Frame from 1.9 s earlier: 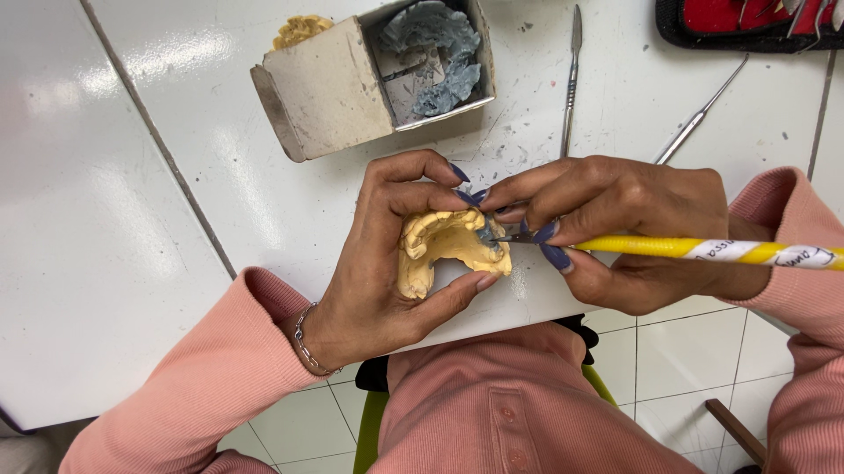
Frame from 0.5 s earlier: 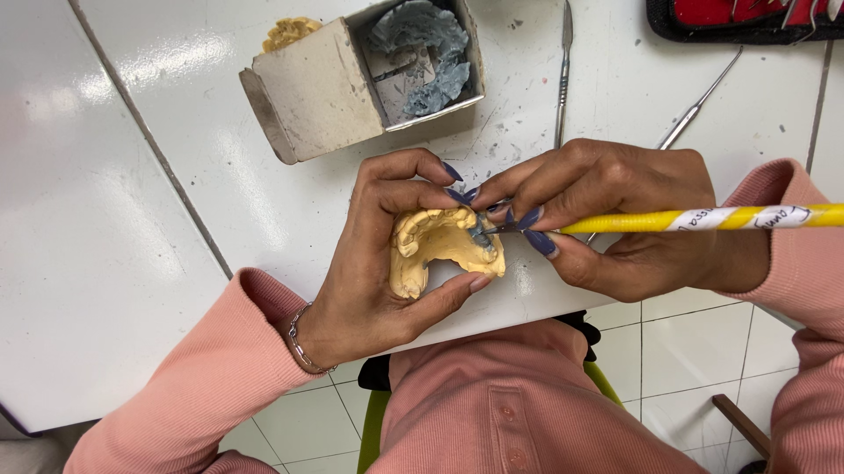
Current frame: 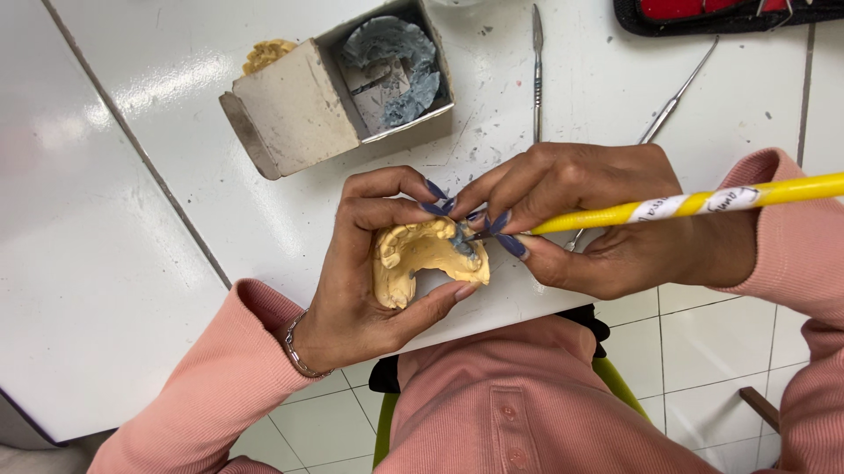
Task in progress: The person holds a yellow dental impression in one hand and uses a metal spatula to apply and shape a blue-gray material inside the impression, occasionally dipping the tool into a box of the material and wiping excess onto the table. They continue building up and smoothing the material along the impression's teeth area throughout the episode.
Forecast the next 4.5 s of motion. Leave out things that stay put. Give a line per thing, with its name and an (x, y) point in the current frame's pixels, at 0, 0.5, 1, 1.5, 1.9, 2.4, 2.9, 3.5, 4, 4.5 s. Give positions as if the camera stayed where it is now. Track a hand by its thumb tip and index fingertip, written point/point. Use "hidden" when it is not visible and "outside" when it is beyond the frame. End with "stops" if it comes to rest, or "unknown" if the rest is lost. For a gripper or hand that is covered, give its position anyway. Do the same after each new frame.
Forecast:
yellow dental cast: (427, 253) (417, 251) (422, 252) (425, 254) (426, 253) (425, 232) (420, 223) (431, 225) (441, 217) (442, 222)
yellow-handled craft knife: (653, 211) (654, 204) (653, 207) (652, 211) (657, 225) (673, 163) (612, 13) (611, 54) stops
metal spatula with ribbed grip: (538, 90) (538, 90) (538, 90) (538, 90) (538, 90) (538, 90) (538, 90) (550, 105) (573, 106) hidden
left hand: (465, 290)/(420, 214) (454, 294)/(407, 212) (460, 293)/(414, 215) (464, 296)/(416, 216) (467, 295)/(416, 215) (464, 272)/(417, 196) (458, 264)/(410, 184) (470, 269)/(426, 190) (476, 269)/(448, 173) (476, 270)/(448, 183)
right hand: (516, 245)/(521, 231) (531, 245)/(532, 226) (532, 246)/(534, 229) (536, 243)/(540, 227) (535, 249)/(536, 234) (578, 212)/(574, 181) (595, 55)/(638, 52) (599, 138)/(562, 131) (616, 115)/(585, 112) outside

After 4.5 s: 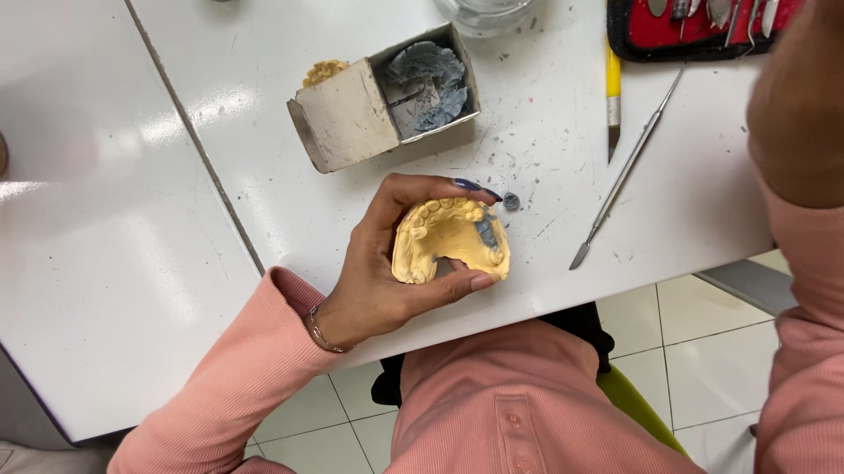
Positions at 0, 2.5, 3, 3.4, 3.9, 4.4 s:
yellow dental cast: (451, 237) (447, 235) (446, 223) (420, 216) (405, 214) (423, 227)
left hand: (483, 284)/(457, 201) (474, 279)/(466, 205) (477, 270)/(469, 188) (462, 247)/(427, 175) (448, 241)/(407, 174) (461, 255)/(428, 193)
right hand: (711, 30)/(714, 37) outside/(611, 24) unknown

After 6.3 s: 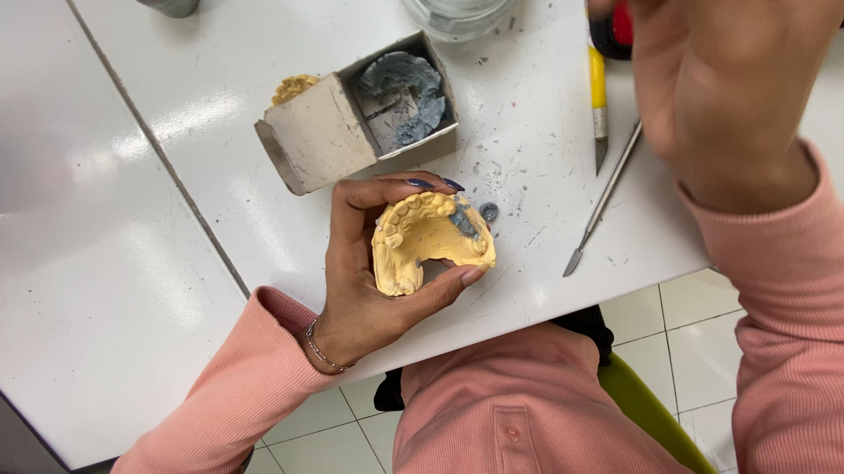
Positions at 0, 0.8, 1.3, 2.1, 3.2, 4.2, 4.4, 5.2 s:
yellow dental cast: (430, 238) (441, 245) (443, 249) (444, 251) (442, 252) (441, 254) (441, 255) (443, 236)
metal spatula with ribbed grip: hidden (633, 89) (646, 115) (655, 134) (654, 135) (664, 136) (667, 131) hidden
left hand: (477, 276)/(414, 201) (484, 285)/(425, 199) (487, 290)/(424, 200) (489, 292)/(426, 202) (488, 292)/(424, 201) (487, 293)/(423, 204) (487, 293)/(423, 203) (485, 281)/(430, 190)
right hand: outside (560, 148)/(553, 112) (556, 171)/(559, 134) (551, 179)/(562, 149) (553, 183)/(565, 151) (560, 180)/(577, 152) (557, 177)/(573, 147) (674, 40)/(679, 68)

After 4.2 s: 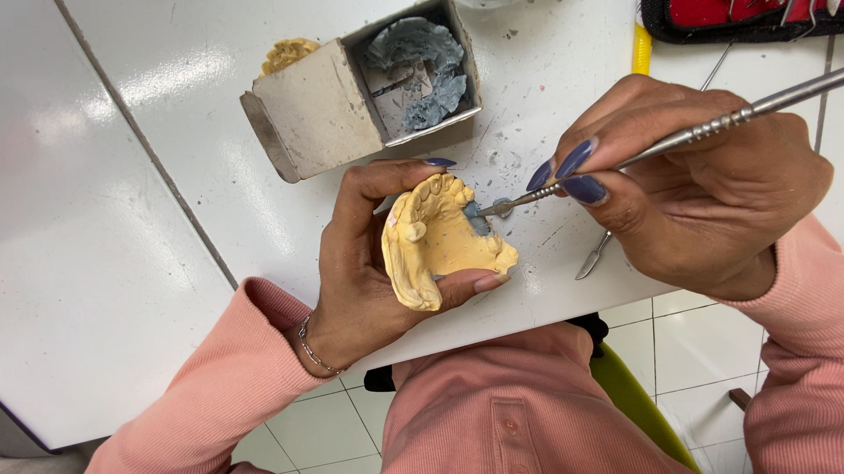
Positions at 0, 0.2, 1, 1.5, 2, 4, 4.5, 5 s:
yellow dental cast: (442, 242) (442, 243) (445, 223) (440, 217) (438, 217) (438, 225) stops
metal spatula with ribbed grip: (692, 133) (697, 128) hidden hidden hidden (599, 46) (614, 53) (632, 62)
left hand: (487, 285)/(426, 189) (487, 284)/(426, 188) (486, 272)/(434, 174) (483, 264)/(434, 161) (480, 262)/(430, 159) (485, 258)/(422, 173) (490, 278)/(443, 171) (486, 283)/(449, 170)
right hand: (575, 173)/(596, 144) (572, 170)/(592, 138) (711, 24)/(711, 57) outside/(679, 16) outside/(669, 10) outside/(625, 7) unknown

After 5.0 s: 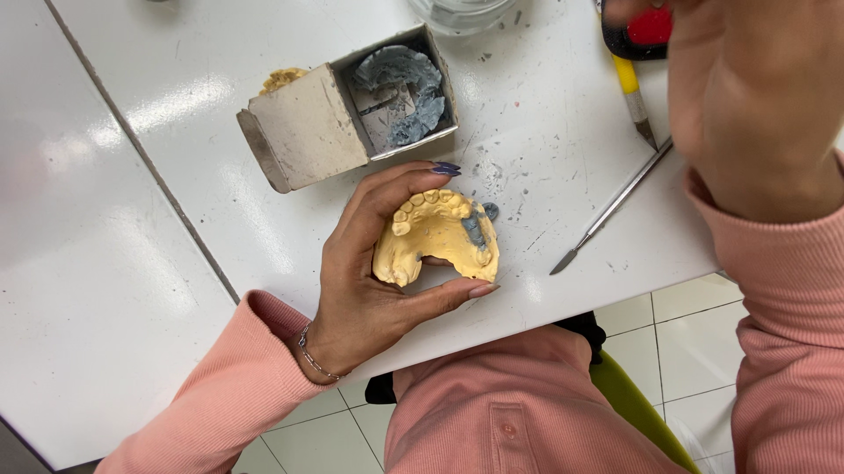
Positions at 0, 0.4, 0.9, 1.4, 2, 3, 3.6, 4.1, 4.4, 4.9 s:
yellow dental cast: (437, 236) (440, 236) (443, 237) (443, 238) (442, 238) (441, 251) (440, 250) (444, 253) (450, 253) (453, 252)
metal spatula with ribbed grip: (603, 73) (618, 80) (651, 88) (658, 100) (662, 101) (655, 103) (657, 98) (676, 120) (683, 162) (678, 218)
right hand: outside (586, 119)/(569, 83) (587, 144)/(588, 97) (583, 158)/(590, 107) (587, 160)/(594, 113) (576, 162)/(587, 118) (575, 154)/(591, 109) (582, 172)/(600, 127) (567, 205)/(580, 175) (551, 254)/(539, 229)

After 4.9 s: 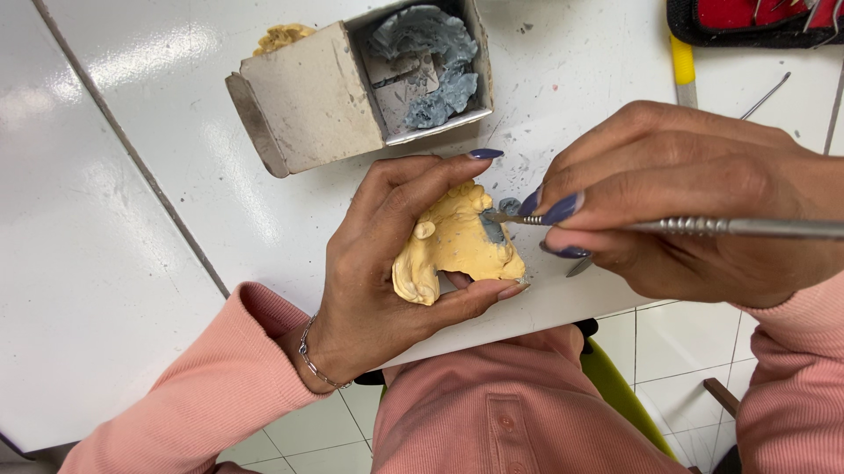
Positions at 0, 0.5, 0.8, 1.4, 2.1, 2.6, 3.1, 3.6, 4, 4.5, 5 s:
yellow dental cast: (456, 244) (454, 244) (454, 243) (455, 248) (454, 245) (448, 238) (451, 238) (464, 274) (461, 357) (439, 349) (429, 267)
metal spatula with ribbed grip: (699, 226) (686, 243) (691, 239) (693, 242) (697, 231) (760, 44) (697, 44) (641, 44) (596, 44) (550, 65) (537, 54)
left hand: (514, 293)/(470, 174) (511, 293)/(471, 175) (511, 292)/(471, 172) (512, 294)/(470, 178) (510, 294)/(469, 177) (500, 281)/(438, 165) (493, 285)/(448, 184) (497, 329)/(476, 242) (486, 412)/(503, 332) (469, 404)/(483, 316) (472, 331)/(435, 215)
right hand: (560, 252)/(551, 227) (555, 259)/(548, 232) (558, 258)/(555, 234) (567, 256)/(554, 236) (573, 259)/(556, 232) (757, 83)/(727, 92) outside/(724, 9) outside (618, 32)/(593, 13) (531, 116)/(523, 76) (517, 104)/(522, 83)

